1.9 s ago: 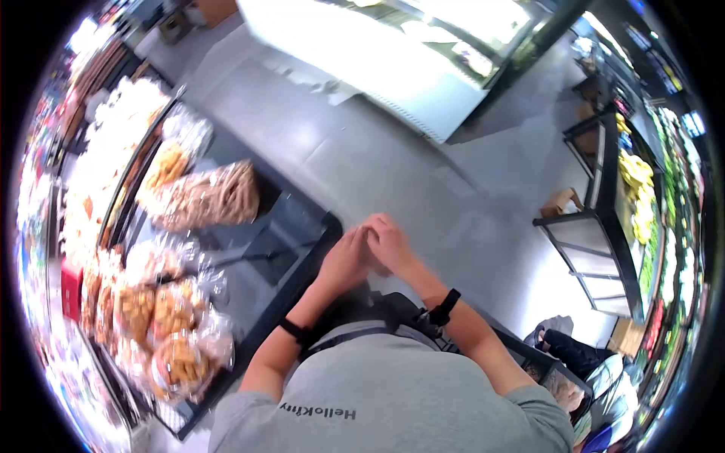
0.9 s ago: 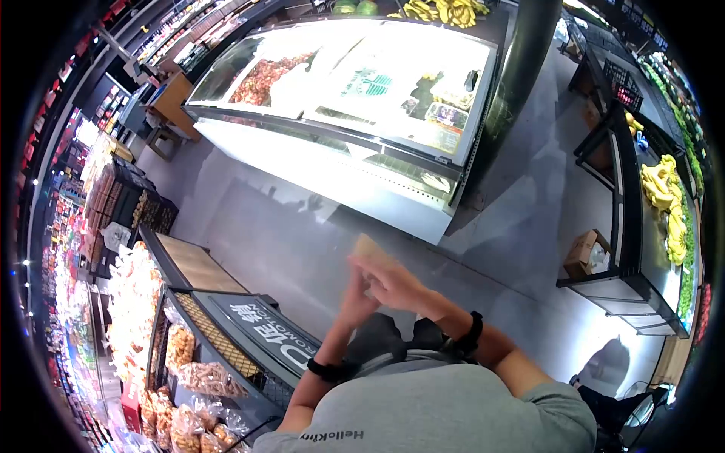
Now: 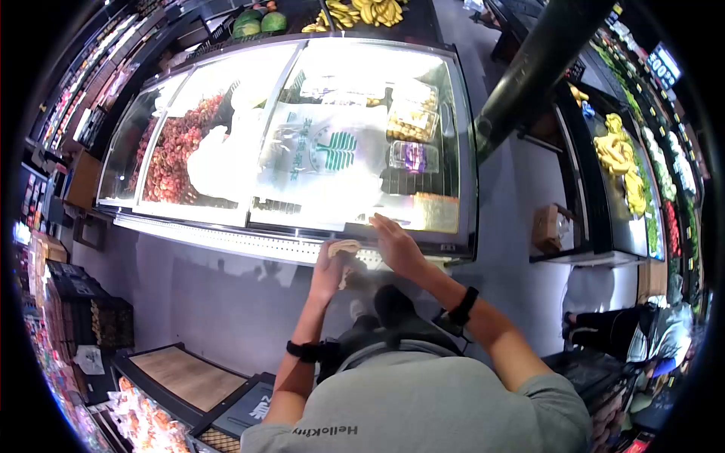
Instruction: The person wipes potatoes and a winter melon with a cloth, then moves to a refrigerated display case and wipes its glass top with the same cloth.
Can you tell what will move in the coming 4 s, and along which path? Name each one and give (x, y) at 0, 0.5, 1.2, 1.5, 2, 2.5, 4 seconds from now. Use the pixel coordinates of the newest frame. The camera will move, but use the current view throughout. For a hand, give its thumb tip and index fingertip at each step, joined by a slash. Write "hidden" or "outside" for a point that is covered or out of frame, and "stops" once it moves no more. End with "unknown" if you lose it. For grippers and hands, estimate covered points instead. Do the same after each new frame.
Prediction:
brown cloth: (344, 256) (322, 240) (328, 187) (342, 189) (347, 187) (359, 190) (360, 126)
clear plastic bag with green logo: (325, 154) (341, 114) (369, 78) stops
left hand: (339, 249)/(341, 241) (311, 224)/(317, 215) (325, 184)/(325, 179) (326, 164)/(339, 163) (313, 162)/(309, 137) (342, 205)/(346, 180) unknown
right hand: (383, 239)/(373, 215) (368, 132)/(374, 112) (335, 195)/(332, 181) (354, 186)/(352, 164) (404, 159)/(407, 142) (383, 244)/(383, 226) (361, 139)/(365, 120)

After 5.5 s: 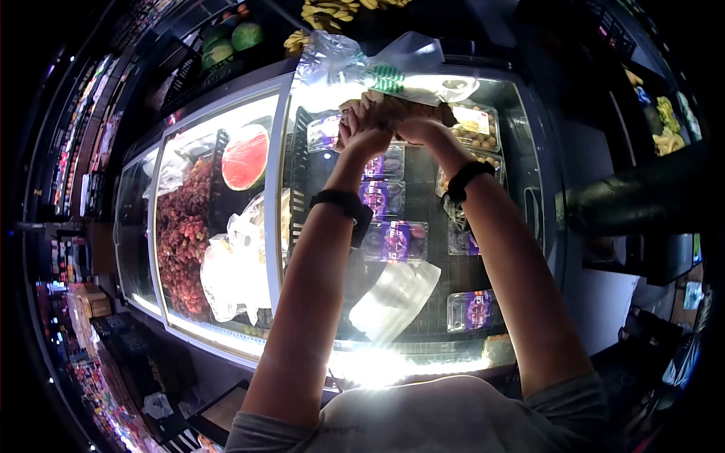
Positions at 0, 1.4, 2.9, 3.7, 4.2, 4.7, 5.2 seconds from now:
brown cloth: (392, 114) (336, 288) (313, 185) (410, 328) (437, 336) (455, 326) (460, 313)
left hand: (392, 119)/(376, 98) (351, 321)/(330, 287) (331, 213)/(312, 188) (403, 348)/(404, 321) (426, 342)/(437, 317) (449, 340)/(454, 307) (453, 323)/(457, 289)
right hand: (385, 119)/(389, 97) (350, 305)/(345, 280) (325, 180)/(313, 156) (411, 336)/(419, 312) (446, 350)/(464, 327) (455, 340)/(481, 315) (458, 331)/(493, 303)

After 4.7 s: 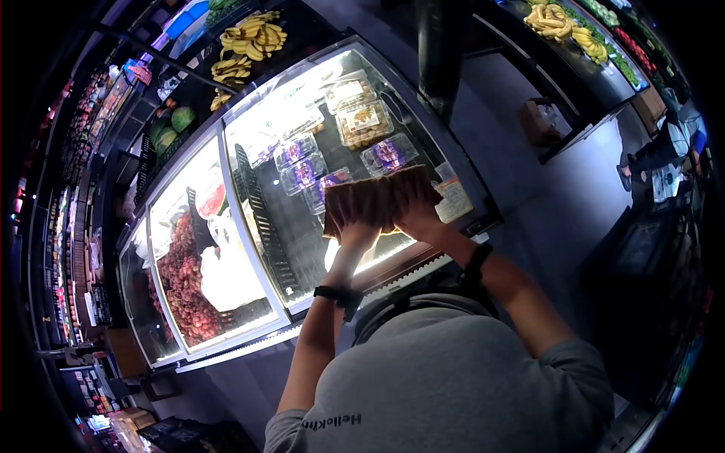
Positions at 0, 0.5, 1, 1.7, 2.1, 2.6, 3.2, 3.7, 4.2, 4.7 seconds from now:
brown cloth: (382, 202) (379, 190) (371, 150) (339, 109) (334, 99) (331, 92) (345, 147) (354, 180) (346, 226) (306, 197)
left hand: (385, 215)/(372, 188) (381, 202)/(365, 174) (373, 159)/(366, 138) (340, 113)/(331, 101) (334, 103)/(325, 92) (330, 94)/(322, 87) (347, 158)/(326, 139) (358, 196)/(333, 173) (353, 245)/(330, 224) (315, 210)/(288, 191)
right hand: (393, 215)/(394, 181) (389, 206)/(394, 165) (376, 166)/(379, 129) (341, 122)/(343, 96) (334, 108)/(338, 85) (331, 102)/(334, 78) (350, 160)/(351, 126) (363, 191)/(365, 156) (358, 245)/(343, 209) (320, 205)/(311, 178)

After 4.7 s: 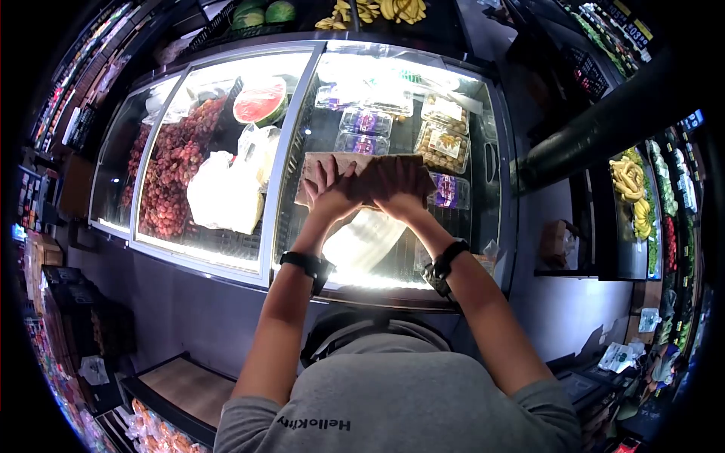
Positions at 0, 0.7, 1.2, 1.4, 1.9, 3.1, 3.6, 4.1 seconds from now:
brown cloth: (365, 179) (361, 109) (362, 109) (365, 136) (395, 234) (438, 217) (447, 205) (431, 219)
left hand: (367, 198)/(353, 161) (365, 116)/(352, 94) unknown
right hand: (370, 194)/(379, 164) (358, 119)/(366, 97) (361, 124)/(371, 98) (362, 152)/(381, 121) (404, 255)/(408, 232) (435, 223)/(458, 197) (442, 212)/(461, 183) (432, 234)/(447, 198)

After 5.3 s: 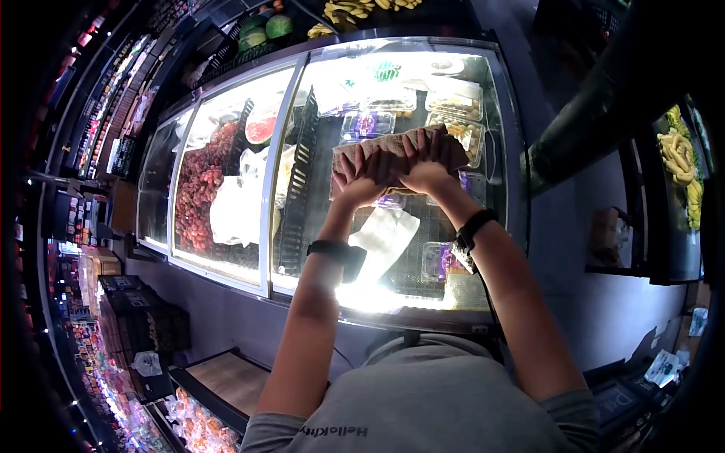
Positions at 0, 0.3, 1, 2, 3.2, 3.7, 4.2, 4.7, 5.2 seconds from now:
brown cloth: (397, 156) (392, 138) (401, 166) (366, 270) (414, 220) (398, 161) (393, 178) (390, 165) (375, 141)
left hand: (397, 178)/(383, 150) (385, 161)/(380, 133) (402, 190)/(388, 160) (374, 300)/(363, 276) (409, 241)/(393, 206) (394, 180)/(376, 150) (391, 203)/(369, 165) (382, 190)/(367, 153) (373, 155)/(357, 128)
right hand: (392, 171)/(406, 134) (386, 152)/(396, 119) (398, 181)/(407, 143) (374, 285)/(365, 256) (416, 233)/(426, 193) (395, 171)/(413, 134) (397, 194)/(407, 152) (389, 186)/(402, 145) (386, 150)/(380, 122)

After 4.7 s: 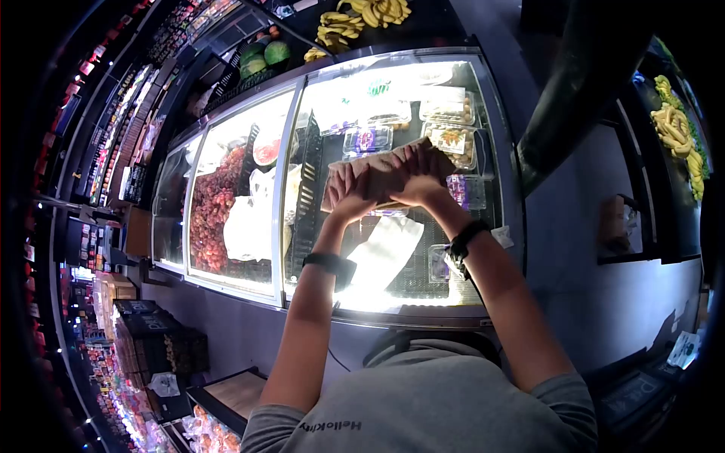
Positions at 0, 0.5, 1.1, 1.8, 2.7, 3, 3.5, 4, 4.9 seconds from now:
brown cloth: (387, 173) (373, 153) (400, 252) (358, 275) (262, 239) (260, 209) (263, 147) (259, 144) (219, 259)
left hand: (382, 197)/(365, 164) (371, 165)/(355, 142) (400, 266)/(392, 235) (354, 288)/(329, 265) (265, 247)/(255, 227) (262, 221)/(254, 199) unknown
right hand: (388, 192)/(397, 153) (383, 159)/(376, 135) (408, 265)/(399, 237) (368, 281)/(368, 259) (267, 240)/(268, 218) (269, 213)/(270, 187) (262, 148)/(267, 131) (259, 146)/(267, 130) (231, 246)/(232, 233)

